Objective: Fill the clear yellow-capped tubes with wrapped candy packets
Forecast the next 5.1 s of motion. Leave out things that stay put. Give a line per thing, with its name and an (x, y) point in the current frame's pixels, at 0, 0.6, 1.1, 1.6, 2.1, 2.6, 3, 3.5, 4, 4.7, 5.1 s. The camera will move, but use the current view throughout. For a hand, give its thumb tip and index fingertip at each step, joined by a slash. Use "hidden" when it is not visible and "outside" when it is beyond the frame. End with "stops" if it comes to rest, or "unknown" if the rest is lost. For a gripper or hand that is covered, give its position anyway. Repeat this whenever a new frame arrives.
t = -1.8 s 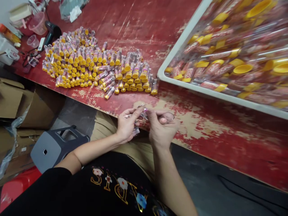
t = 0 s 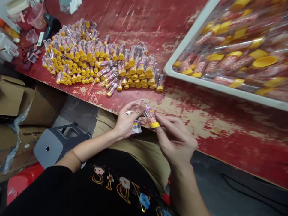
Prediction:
bunch of printed plastic wrappers: (135, 125) (135, 123) (127, 117) (127, 109) (128, 110) (133, 115) (138, 118) (138, 116) (137, 118) (141, 119) (144, 122)
clear yellow-capped tube: (151, 116) (148, 110) (150, 66) hidden hidden hidden hidden hidden hidden hidden hidden
clear yellow-capped tube: hidden hidden hidden (151, 107) (157, 110) (159, 122) (167, 121) (161, 120) (164, 123) (161, 122) (162, 118)
left hand: (149, 103)/(143, 103) (149, 102)/(145, 97) (127, 104)/(125, 99) (139, 95)/(131, 99) (141, 94)/(130, 106) (144, 95)/(136, 106) (155, 104)/(149, 109) (155, 104)/(151, 108) (147, 99)/(146, 105) (164, 114)/(157, 114) (162, 115)/(158, 115)
right hand: (155, 126)/(155, 115) (152, 117)/(154, 116) (156, 59)/(155, 57) (139, 106)/(144, 102) (144, 102)/(145, 108) (149, 123)/(153, 116) (163, 124)/(167, 114) (157, 130)/(168, 121) (166, 128)/(171, 120) (162, 132)/(166, 125) (163, 126)/(169, 117)

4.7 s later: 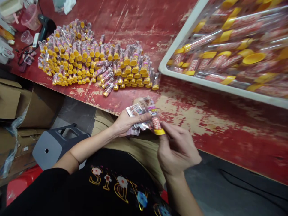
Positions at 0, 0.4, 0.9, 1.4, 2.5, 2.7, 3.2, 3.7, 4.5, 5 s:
bunch of printed plastic wrappers: (136, 118) (139, 122) (134, 119) (134, 121) (115, 109) (117, 107) (118, 111) (125, 112) (129, 115) (130, 115)
clear yellow-capped tube: hidden hidden hidden hidden hidden (199, 30) (167, 101) (164, 104) (152, 114) (166, 122)
left hand: (158, 114)/(152, 113) (156, 114)/(153, 114) (149, 105)/(148, 103) (151, 111)/(148, 103) (121, 92)/(119, 99) (122, 91)/(120, 99) (127, 96)/(121, 104) (136, 97)/(130, 104) (143, 102)/(137, 107) (141, 98)/(134, 104)
right hand: (157, 130)/(161, 124) (158, 125)/(163, 116) (155, 127)/(157, 118) (156, 125)/(156, 120) (193, 47)/(196, 37) (197, 46)/(197, 35) (161, 103)/(161, 101) (148, 110)/(154, 107) (140, 111)/(144, 116) (171, 122)/(166, 111)

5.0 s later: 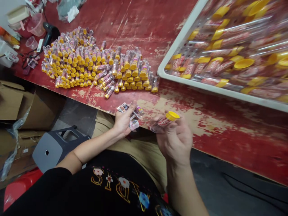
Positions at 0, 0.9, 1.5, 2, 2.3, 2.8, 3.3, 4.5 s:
bunch of printed plastic wrappers: (130, 116) (132, 118) (135, 123) (138, 124) (132, 120) (108, 114) (120, 110) (129, 115)
clear yellow-capped tube: (165, 121) (148, 124) (150, 122) (150, 118) (143, 113) (111, 62) (112, 60) (112, 60)
clear yellow-capped tube: hidden hidden hidden hidden hidden hidden (193, 65) (160, 120)
left hand: (142, 100)/(135, 105) (148, 104)/(140, 107) (151, 107)/(149, 104) (158, 116)/(151, 120) (148, 108)/(146, 115) (106, 102)/(110, 101) (127, 93)/(124, 101) (141, 101)/(134, 103)
right hand: (170, 122)/(165, 112) (152, 133)/(156, 122) (152, 131)/(157, 121) (151, 125)/(158, 121) (146, 120)/(150, 116) (115, 62)/(115, 59) (178, 64)/(180, 61) (163, 119)/(167, 111)

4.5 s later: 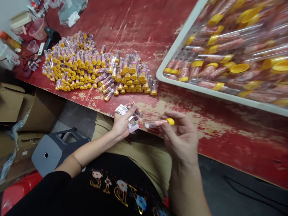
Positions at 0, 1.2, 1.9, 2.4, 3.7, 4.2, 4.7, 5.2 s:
bunch of printed plastic wrappers: (129, 118) (131, 120) (134, 124) (136, 124) (112, 115) (127, 118) (131, 119) (128, 120)
clear yellow-capped tube: (160, 123) (158, 128) (154, 127) (152, 120) hidden hidden hidden hidden
clear yellow-capped tube: hidden hidden hidden hidden hidden (151, 106) (155, 116) (158, 120)
left hand: (141, 104)/(133, 106) (144, 106)/(137, 103) (149, 111)/(142, 112) (157, 118)/(147, 114) (110, 101)/(114, 100) (129, 97)/(131, 102) (139, 102)/(135, 109) (134, 99)/(129, 110)
right hand: (162, 122)/(166, 114) (166, 130)/(168, 125) (158, 136)/(161, 131) (152, 129)/(156, 120) (170, 67)/(180, 58) (140, 105)/(144, 98) (142, 107)/(145, 112) (151, 123)/(170, 103)

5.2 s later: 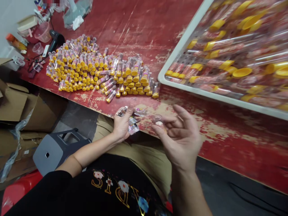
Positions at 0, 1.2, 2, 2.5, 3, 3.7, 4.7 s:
bunch of printed plastic wrappers: (129, 121) (133, 125) (108, 114) (122, 115) (130, 122) (133, 124) (137, 128)
clear yellow-capped tube: (159, 122) (147, 118) (129, 66) hidden hidden hidden hidden
clear yellow-capped tube: hidden hidden hidden (190, 75) (153, 111) (165, 122) (154, 121)
left hand: (136, 101)/(131, 111) (155, 122)/(142, 102) (108, 99)/(110, 100) (125, 99)/(125, 103) (137, 102)/(133, 107) (142, 105)/(136, 110) (163, 128)/(154, 120)
right hand: (153, 124)/(172, 106) (155, 126)/(156, 121) (137, 63)/(133, 61) (176, 75)/(177, 70) (147, 107)/(148, 103) (166, 124)/(180, 119) (157, 130)/(162, 120)

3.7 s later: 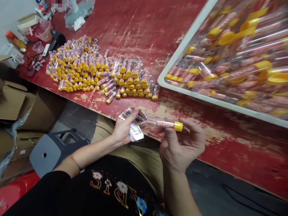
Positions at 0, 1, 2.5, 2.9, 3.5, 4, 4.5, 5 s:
bunch of printed plastic wrappers: (133, 125) (137, 129) (120, 119) (118, 119) (129, 125) (132, 124) (133, 126) (134, 130)
clear yellow-capped tube: (165, 124) (153, 123) hidden hidden hidden hidden hidden hidden
clear yellow-capped tube: hidden hidden hidden (187, 83) (153, 119) (167, 124) (149, 126) (147, 120)
left hand: (142, 106)/(137, 112) (163, 130)/(154, 122) (120, 104)/(121, 107) (122, 103)/(120, 110) (138, 107)/(134, 115) (139, 102)/(134, 113) (142, 106)/(138, 113) (152, 120)/(148, 117)
right hand: (165, 126)/(179, 121) (156, 132)/(161, 123) (171, 74)/(197, 75) (185, 78)/(189, 66) (141, 112)/(144, 111) (161, 125)/(176, 118) (150, 136)/(158, 131) (152, 131)/(155, 125)

